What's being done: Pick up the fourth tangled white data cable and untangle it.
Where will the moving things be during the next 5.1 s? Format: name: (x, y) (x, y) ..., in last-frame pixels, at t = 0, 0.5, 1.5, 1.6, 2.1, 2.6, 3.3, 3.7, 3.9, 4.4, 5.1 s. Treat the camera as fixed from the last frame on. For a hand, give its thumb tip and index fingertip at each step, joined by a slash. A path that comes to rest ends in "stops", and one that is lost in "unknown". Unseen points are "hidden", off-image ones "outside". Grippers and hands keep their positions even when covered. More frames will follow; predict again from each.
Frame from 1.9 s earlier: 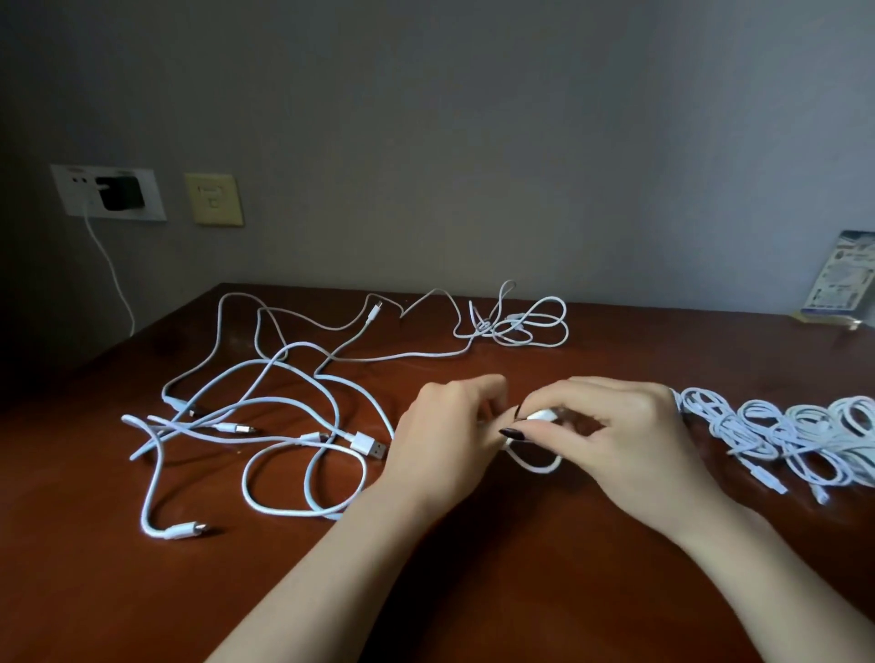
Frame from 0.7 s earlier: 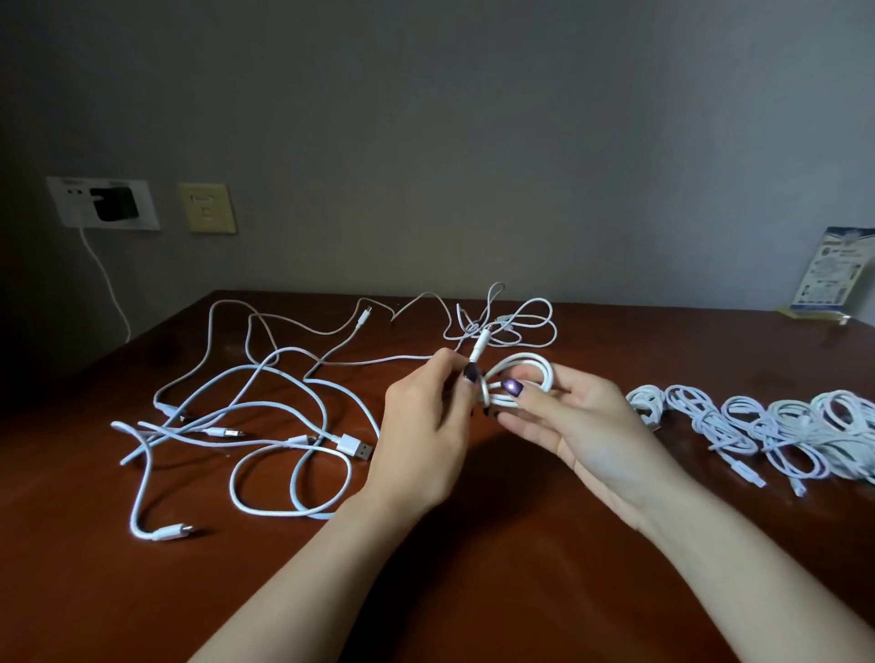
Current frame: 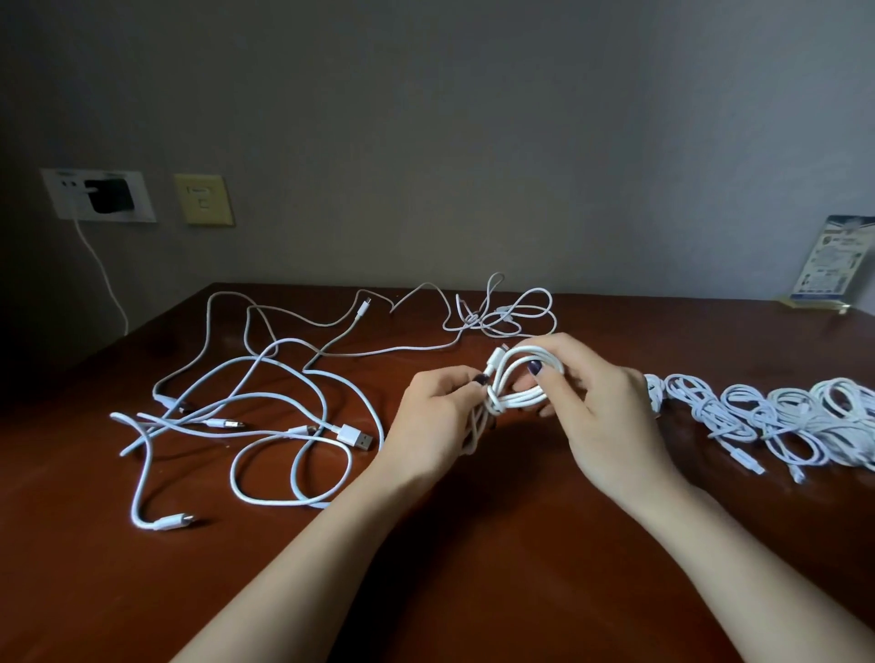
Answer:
coiled white data cable: (506, 391) (510, 400) (531, 382) (532, 380) (543, 386) (543, 390) (527, 399) (520, 381) (524, 383) (535, 383) (526, 395)
left hand: (477, 387)/(494, 407) (493, 404)/(512, 422) (548, 401)/(528, 395) (543, 396)/(535, 390) (537, 400)/(554, 395) (537, 397)/(542, 403) (525, 416)/(531, 396) (503, 387)/(514, 364) (520, 420)/(519, 379) (534, 407)/(536, 380) (531, 423)/(552, 386)
right hand: (538, 362)/(508, 353) (536, 365)/(517, 364) (549, 367)/(540, 361) (560, 366)/(544, 359) (547, 359)/(544, 366) (550, 366)/(542, 370) (536, 406)/(525, 392) (537, 369)/(522, 375) (544, 369)/(531, 370) (545, 370)/(527, 373) (547, 359)/(538, 364)

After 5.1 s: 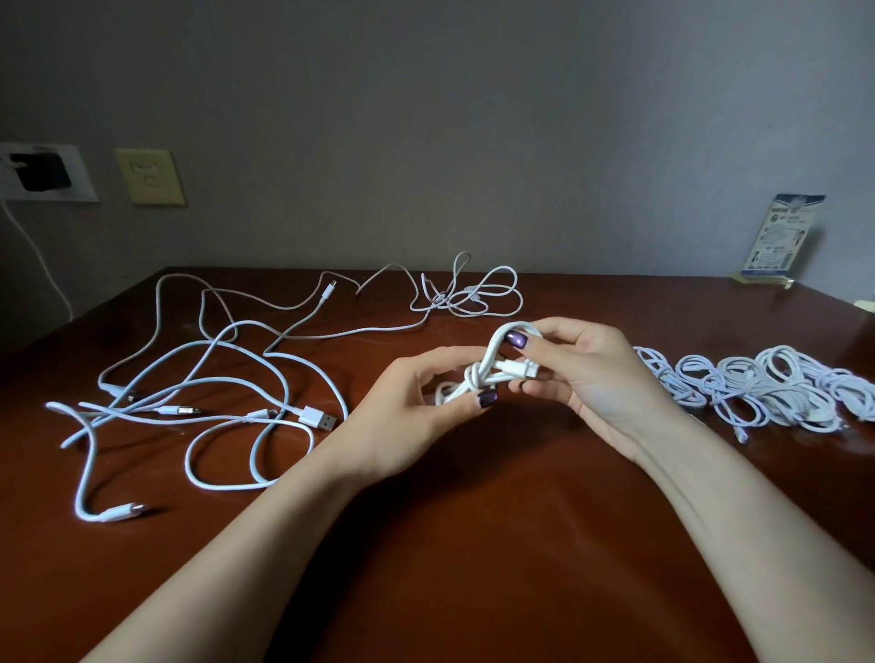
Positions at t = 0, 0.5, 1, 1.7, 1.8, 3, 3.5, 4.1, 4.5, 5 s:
coiled white data cable: (487, 369) (488, 363) (485, 366) (496, 366) (500, 364) (498, 378) (499, 387) (502, 385) (497, 385) (494, 376)
left hand: (491, 397)/(512, 360) (493, 396)/(509, 351) (494, 393)/(499, 351) (502, 382)/(519, 369) (499, 378)/(514, 364) (465, 387)/(476, 385) (495, 407)/(504, 367) (500, 412)/(518, 378) (497, 405)/(514, 382) (502, 395)/(505, 373)
right hand: (507, 333)/(498, 339) (508, 344)/(524, 347) (505, 346)/(529, 353) (504, 356)/(516, 361) (513, 345)/(528, 354) (524, 345)/(517, 357) (514, 362)/(508, 381) (523, 337)/(509, 362) (507, 343)/(513, 352) (514, 342)/(509, 365)

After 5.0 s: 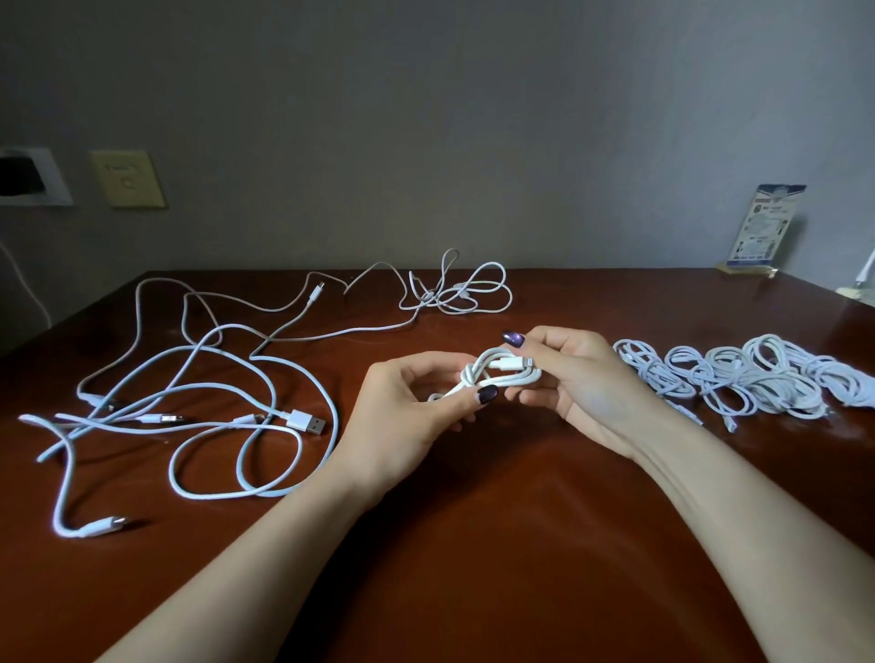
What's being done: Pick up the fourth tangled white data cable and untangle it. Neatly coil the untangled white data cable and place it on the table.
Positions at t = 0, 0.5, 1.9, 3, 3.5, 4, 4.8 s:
coiled white data cable: (484, 373) (502, 385) (553, 358) (556, 374) (552, 377) stops
thick white USB cable: (268, 380) (268, 380) (268, 380) (268, 380) (268, 380) (299, 370) (261, 152)
left hand: (492, 392)/(495, 369) (520, 412)/(519, 379) (572, 388)/(552, 342) (557, 360)/(538, 332) (398, 393)/(392, 369) (179, 404)/(206, 388) (113, 230)/(105, 249)
right hand: (503, 338)/(499, 362) (503, 330)/(495, 357) (585, 320)/(582, 340) (590, 333)/(583, 330) (444, 374)/(447, 384) (279, 410)/(282, 394) outside

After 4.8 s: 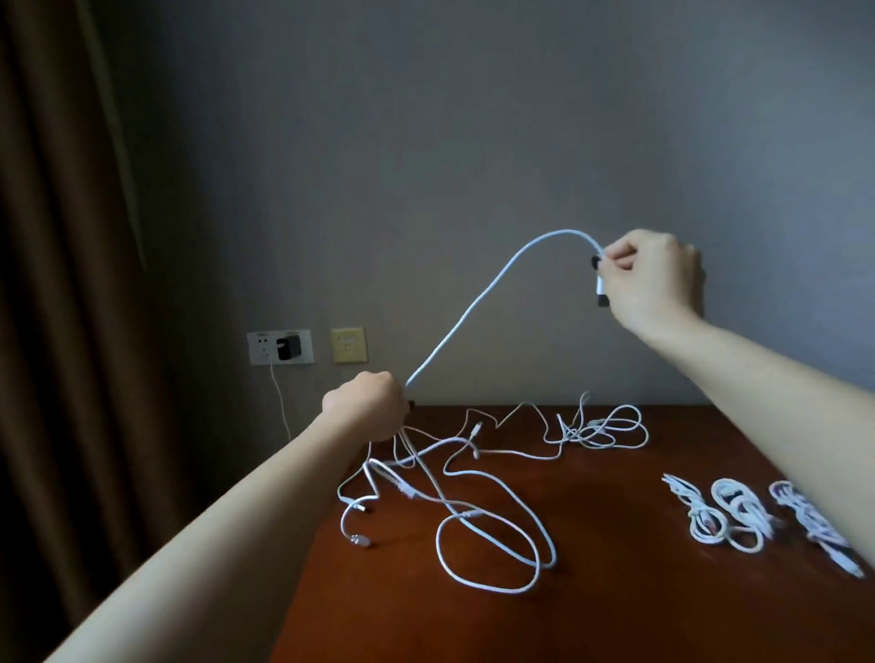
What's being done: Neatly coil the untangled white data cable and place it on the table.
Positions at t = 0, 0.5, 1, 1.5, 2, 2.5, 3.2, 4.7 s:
thick white USB cable: (451, 332) (455, 336) (508, 287) (620, 208) (652, 236) (565, 427) (524, 462) (556, 462)
left hand: (399, 395)/(388, 405) (435, 252)/(460, 277) (475, 147)/(501, 170) (521, 368)/(534, 330) (581, 430)/(602, 429) (526, 452)/(516, 430) (579, 473)/(600, 449) (549, 441)/(579, 423)
right hand: (603, 257)/(595, 264) (484, 370)/(476, 347) (470, 315)/(464, 337) (631, 251)/(639, 245) (718, 228)/(707, 230) (627, 415)/(627, 424) (571, 447)/(550, 428) (553, 494)/(540, 496)

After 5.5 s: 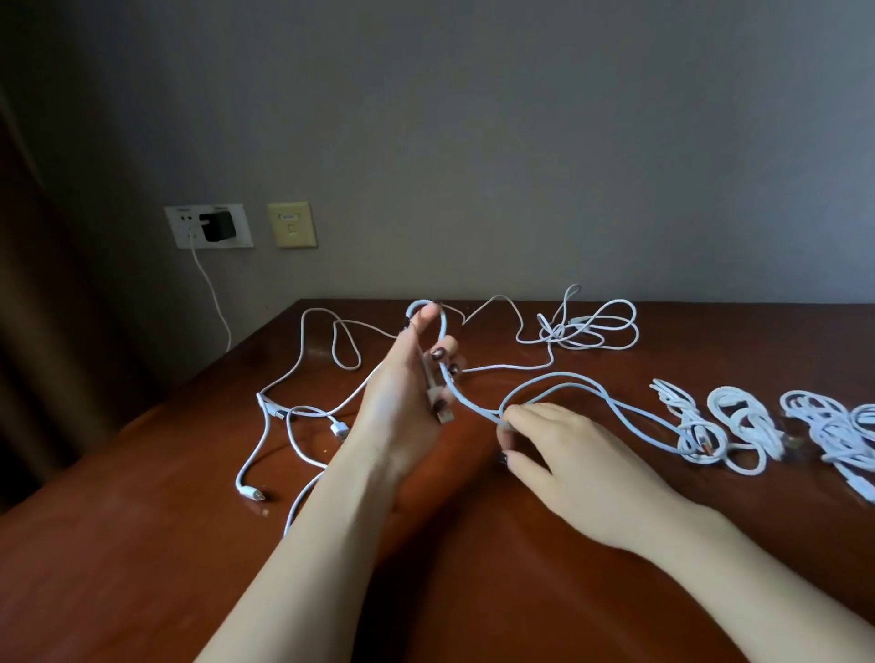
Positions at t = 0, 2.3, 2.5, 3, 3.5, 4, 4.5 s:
thick white USB cable: (492, 413) (553, 392) (553, 385) (536, 374) (500, 356) (498, 365) (460, 361)
left hand: (425, 315)/(448, 305) (611, 463)/(599, 453) (581, 444)/(577, 425) (545, 384)/(540, 423) (479, 331)/(533, 324) (527, 362)/(552, 370) (479, 347)/(486, 342)
right hand: (497, 438)/(505, 444) (526, 398)/(541, 387) (541, 378)/(554, 371) (581, 350)/(582, 402) (547, 378)/(548, 426) (538, 393)/(560, 438) (538, 412)/(540, 425)

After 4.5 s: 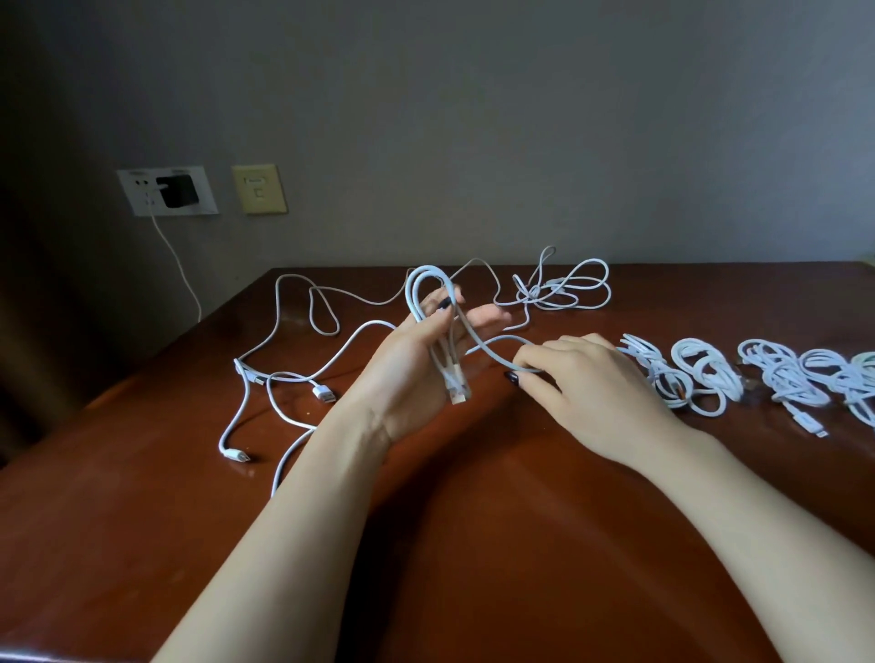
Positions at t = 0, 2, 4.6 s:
thick white USB cable: (440, 317) (531, 395) (410, 332)
left hand: (459, 303)/(467, 296) (529, 441)/(598, 400) (395, 285)/(395, 292)
right hand: (516, 365)/(519, 377) (560, 312)/(574, 355) (472, 382)/(478, 382)

